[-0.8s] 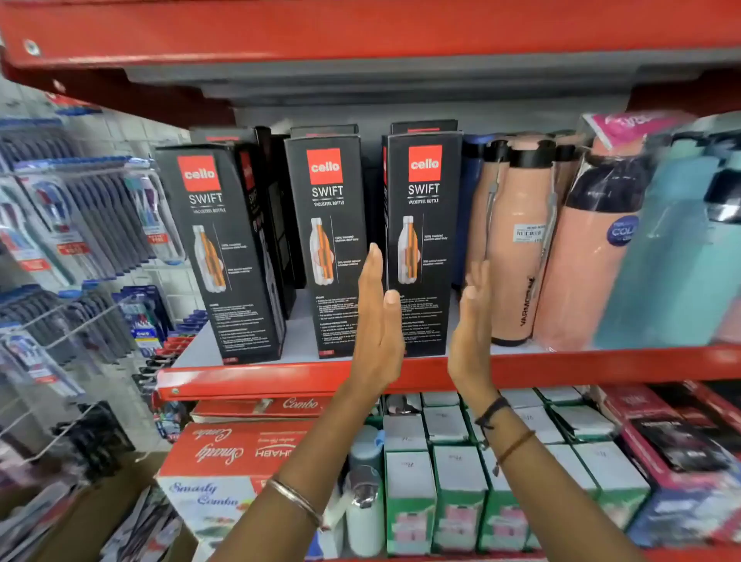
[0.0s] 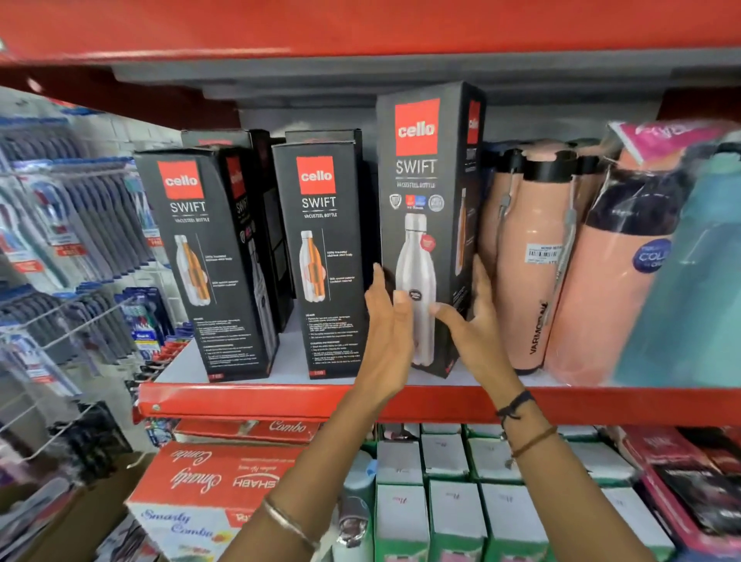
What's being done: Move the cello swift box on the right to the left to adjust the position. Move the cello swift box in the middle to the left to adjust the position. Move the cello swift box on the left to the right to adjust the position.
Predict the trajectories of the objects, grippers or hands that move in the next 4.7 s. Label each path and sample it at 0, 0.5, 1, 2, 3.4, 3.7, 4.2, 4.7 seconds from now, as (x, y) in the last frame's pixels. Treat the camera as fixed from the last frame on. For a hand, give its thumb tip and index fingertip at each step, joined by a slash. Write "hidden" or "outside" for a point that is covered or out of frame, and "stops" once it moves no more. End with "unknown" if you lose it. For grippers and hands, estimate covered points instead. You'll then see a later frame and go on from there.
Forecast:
black Cello Swift bottle box: (428, 232) (428, 257) stops
black Cello Swift bottle box: (325, 261) (325, 261) (325, 261) (317, 261) (309, 261) stops
black Cello Swift bottle box: (213, 265) (213, 265) (213, 265) (213, 265) (197, 252) (210, 262) (191, 268) (190, 270)
left hand: (406, 286)/(378, 263) (399, 326)/(388, 293) (287, 320)/(280, 291) (246, 320)/(279, 285) (89, 315)/(164, 275) (104, 326)/(171, 287) (93, 336)/(159, 293) (88, 358)/(142, 305)
right hand: (430, 305)/(470, 256) (430, 332)/(458, 287) (324, 342)/(365, 297) (327, 326)/(356, 287) (227, 320)/(248, 278) (231, 327)/(257, 292) (244, 324)/(241, 314) (250, 344)/(254, 327)

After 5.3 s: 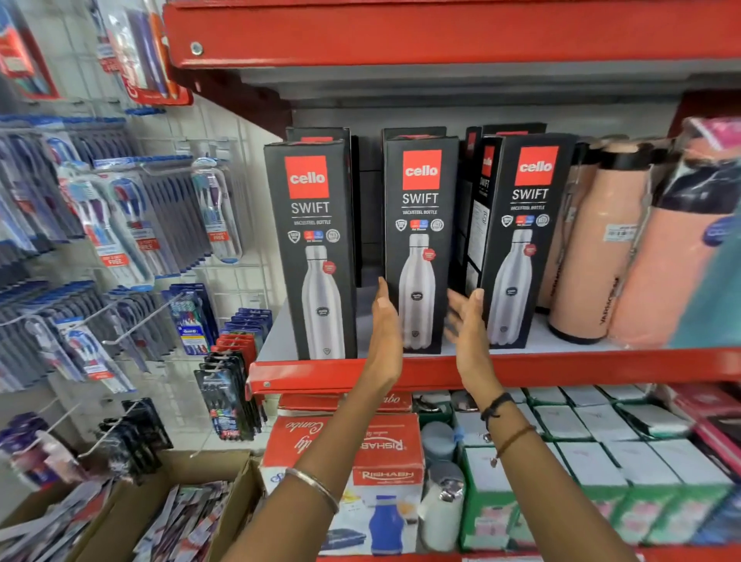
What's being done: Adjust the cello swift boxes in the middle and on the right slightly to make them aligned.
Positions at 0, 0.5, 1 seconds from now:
left hand: (383, 294)/(381, 276) (376, 316)/(381, 291) (502, 324)/(493, 295)
right hand: (473, 294)/(445, 287) (491, 304)/(450, 301) (593, 296)/(563, 275)

